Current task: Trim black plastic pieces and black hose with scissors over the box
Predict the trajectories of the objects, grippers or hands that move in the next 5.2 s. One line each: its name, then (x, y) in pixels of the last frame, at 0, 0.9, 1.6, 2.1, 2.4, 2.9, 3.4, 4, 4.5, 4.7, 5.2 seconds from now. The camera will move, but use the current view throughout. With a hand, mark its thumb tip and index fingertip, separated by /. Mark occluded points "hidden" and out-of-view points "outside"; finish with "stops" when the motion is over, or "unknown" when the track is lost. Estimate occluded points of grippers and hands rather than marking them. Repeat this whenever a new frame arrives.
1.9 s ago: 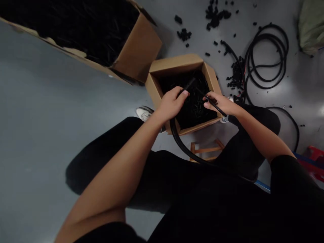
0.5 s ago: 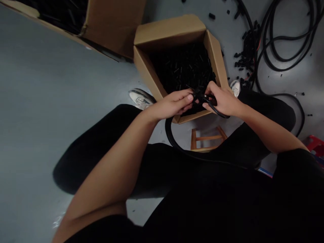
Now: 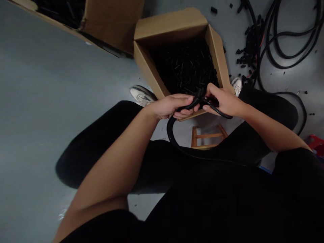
black corrugated hose: (173, 140) (184, 131) (181, 135) (180, 138) (180, 135) (180, 136) (178, 138) (180, 141) (188, 127) (189, 128) (186, 129)
black scissors: (210, 103) (209, 93) (208, 97) (211, 100) (210, 96) (210, 96) (208, 96) (208, 98) (211, 96) (210, 96) (209, 94)
left hand: (196, 98)/(194, 110) (195, 82)/(182, 82) (200, 89)/(187, 92) (200, 94)/(194, 98) (196, 92)/(189, 95) (199, 89)/(196, 97) (196, 89)/(192, 100) (200, 95)/(197, 102) (187, 81)/(179, 80) (188, 81)/(180, 83) (193, 83)/(185, 84)
right hand: (204, 108)/(205, 98) (202, 99)/(208, 92) (201, 101)/(203, 89) (201, 105)/(202, 91) (199, 104)/(204, 89) (200, 102)/(206, 90) (201, 103)/(206, 93) (202, 104)/(209, 96) (208, 102)/(213, 96) (206, 102)/(211, 96) (200, 99)/(210, 95)

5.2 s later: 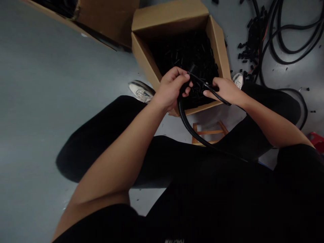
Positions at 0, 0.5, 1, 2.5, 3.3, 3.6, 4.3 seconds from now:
black corrugated hose: (187, 125) (183, 130) (182, 131) (192, 122) (183, 126) (185, 127) (192, 123)
left hand: (194, 76)/(186, 78) (200, 80)/(191, 85) (202, 84)/(189, 84) (189, 73)/(188, 76) (196, 79)/(188, 86) (197, 81)/(186, 81) (192, 78)/(188, 79)
right hand: (202, 94)/(211, 90) (201, 95)/(207, 89) (202, 95)/(209, 89) (205, 97)/(212, 91) (203, 96)/(208, 88) (198, 95)/(209, 90) (204, 100)/(211, 95)

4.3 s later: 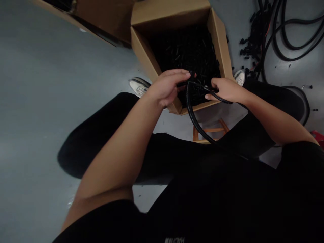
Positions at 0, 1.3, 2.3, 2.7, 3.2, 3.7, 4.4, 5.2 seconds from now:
black corrugated hose: (193, 119) (194, 124) (199, 119) (197, 119) (189, 125) (189, 126) (196, 113) (193, 123)
black scissors: (211, 90) (213, 84) (213, 91) (213, 82) (212, 82) (211, 83) (215, 84) (212, 81)
left hand: (193, 73)/(189, 75) (204, 77)/(195, 82) (196, 79)/(195, 79) (195, 70)/(191, 78) (202, 71)/(197, 84) (202, 77)/(194, 81) (189, 62)/(183, 72) (200, 74)/(198, 81)
right hand: (206, 97)/(213, 92) (202, 92)/(210, 82) (212, 99)/(216, 92) (208, 88)/(216, 85) (205, 89)/(213, 81) (202, 91)/(212, 84) (212, 93)/(218, 86) (207, 90)/(210, 80)

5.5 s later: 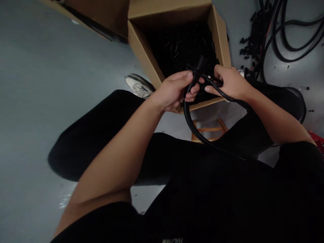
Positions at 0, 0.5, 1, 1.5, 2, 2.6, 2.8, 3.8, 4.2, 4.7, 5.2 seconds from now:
black corrugated hose: (190, 124) (187, 129) (185, 126) (192, 115) (202, 112) (192, 125) (192, 123) (196, 114) (203, 111) (192, 124) (190, 121)
black scissors: (211, 82) (214, 88) (213, 86) (214, 84) (213, 84) (213, 87) (212, 84) (216, 86) (214, 85) (214, 85) (212, 79)
left hand: (200, 71)/(201, 82) (209, 84)/(203, 93) (204, 80)/(198, 88) (182, 65)/(185, 70) (192, 63)/(190, 71) (206, 78)/(193, 83) (202, 71)/(192, 80) (192, 66)/(185, 71) (190, 63)/(190, 66) (205, 71)/(194, 78) (198, 66)/(188, 76)
right hand: (205, 90)/(212, 82) (206, 97)/(209, 86) (209, 94)/(215, 88) (211, 94)/(217, 87) (209, 92)/(216, 87) (202, 93)/(205, 77) (200, 90)/(210, 81) (213, 96)/(219, 89) (209, 94)/(217, 87) (201, 91)/(206, 75) (198, 89)/(212, 82)

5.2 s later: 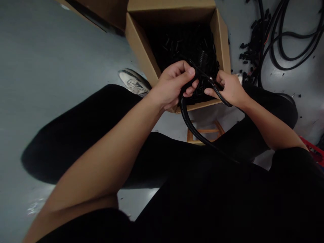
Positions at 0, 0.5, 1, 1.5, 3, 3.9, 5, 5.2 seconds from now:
black corrugated hose: (188, 123) (188, 128) (195, 113) (200, 115) (197, 116) (193, 126) stops
left hand: (199, 68)/(188, 76) (201, 83)/(191, 78) (188, 58)/(184, 64) (190, 55)/(193, 63) (188, 61)/(185, 66) (203, 75)/(195, 77) (206, 83)/(195, 81) (204, 85)/(193, 81)
right hand: (198, 90)/(211, 84) (198, 95)/(212, 91) (206, 94)/(217, 87) (204, 92)/(212, 86) unknown

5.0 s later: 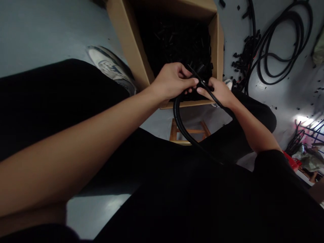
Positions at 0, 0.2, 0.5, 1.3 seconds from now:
black corrugated hose: (181, 127) (181, 127) (181, 127) (195, 119)
black scissors: (206, 86) (205, 86) (207, 85) (210, 94)
left hand: (200, 83)/(189, 78) (198, 84)/(187, 77) (199, 83)/(188, 76) (197, 73)/(197, 75)
right hand: (192, 90)/(207, 89) (192, 91)/(208, 90) (194, 89)/(210, 90) (212, 111)/(208, 97)

